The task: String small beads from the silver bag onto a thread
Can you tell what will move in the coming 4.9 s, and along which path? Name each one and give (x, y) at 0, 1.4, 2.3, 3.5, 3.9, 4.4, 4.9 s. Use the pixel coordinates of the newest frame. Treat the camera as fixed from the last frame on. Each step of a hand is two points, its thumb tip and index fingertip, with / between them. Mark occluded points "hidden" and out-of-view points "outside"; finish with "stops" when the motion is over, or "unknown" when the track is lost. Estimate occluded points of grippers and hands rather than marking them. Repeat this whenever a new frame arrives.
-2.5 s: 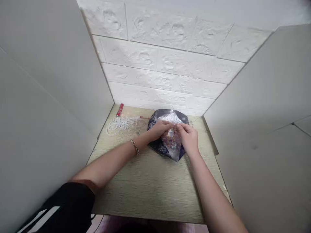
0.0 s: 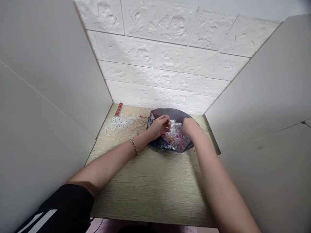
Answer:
left hand: (170, 118)/(168, 121) (171, 119)/(170, 122) (173, 121)/(170, 124) stops

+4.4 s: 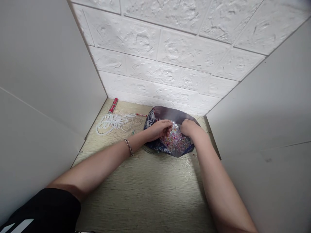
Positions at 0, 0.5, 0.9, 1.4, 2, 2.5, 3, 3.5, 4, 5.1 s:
thin clear beading thread: (172, 125) (171, 125) (171, 125) (171, 124) (172, 124) (172, 124) (173, 125) (180, 132) stops
small bead: hidden hidden hidden hidden hidden (181, 123) (182, 127) (184, 132) stops
left hand: (175, 124)/(171, 128) (173, 123)/(170, 127) (173, 123)/(170, 127) (174, 123)/(171, 128) (174, 124)/(171, 128) (174, 123)/(171, 126) (176, 124)/(173, 127) (182, 132)/(174, 137) (182, 133)/(179, 137) (181, 133)/(180, 137)
right hand: (184, 128)/(184, 126) (181, 123)/(183, 128) (180, 129)/(184, 133) (185, 128)/(182, 128) (187, 127)/(182, 127) (183, 124)/(180, 126) (185, 129)/(180, 130) (184, 131)/(183, 131) (183, 132)/(184, 131) (181, 133)/(181, 132)

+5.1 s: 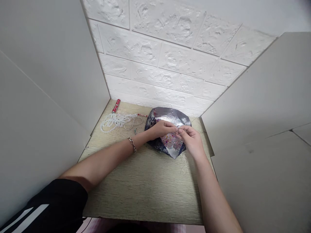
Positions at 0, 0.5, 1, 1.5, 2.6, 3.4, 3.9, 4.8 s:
left hand: (179, 130)/(177, 134) (179, 129)/(177, 134) (179, 130)/(178, 134) (179, 131)/(178, 134) (178, 129)/(174, 135) (178, 128)/(173, 134) (178, 127)/(176, 132) (178, 127)/(171, 133)
right hand: (178, 130)/(179, 130) (179, 129)/(180, 129) (179, 129)/(180, 129) (178, 130)/(178, 130) (180, 131)/(177, 130) (180, 130)/(177, 131) (184, 128)/(183, 124) (180, 130)/(179, 125)

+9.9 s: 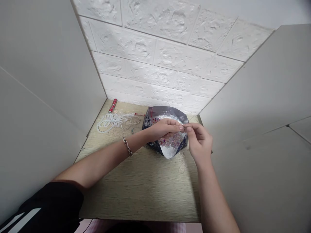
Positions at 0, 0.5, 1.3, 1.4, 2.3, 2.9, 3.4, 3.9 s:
thin clear beading thread: (184, 126) (182, 128) (180, 126) (180, 127) (182, 130) (184, 130) (196, 134) (196, 137)
left hand: (185, 128)/(179, 133) (184, 128)/(176, 133) (183, 126)/(175, 131) (183, 127)/(175, 131) (177, 129)/(175, 133) (184, 132)/(178, 139) (182, 141)/(177, 147) (180, 146)/(175, 152)
right hand: (188, 129)/(184, 128) (184, 130)/(181, 130) (183, 130)/(179, 128) (183, 130)/(179, 129) (187, 131)/(186, 130) (188, 131)/(186, 131) (230, 127)/(230, 129) (237, 123)/(240, 126)

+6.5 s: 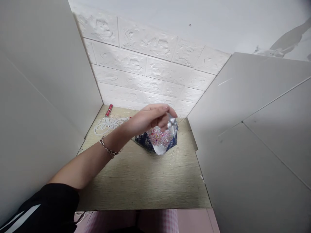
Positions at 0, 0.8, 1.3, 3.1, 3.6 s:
left hand: (171, 107)/(176, 119) (135, 80)/(142, 111) (151, 116)/(158, 110) (164, 117)/(165, 123) (151, 114)/(153, 118)

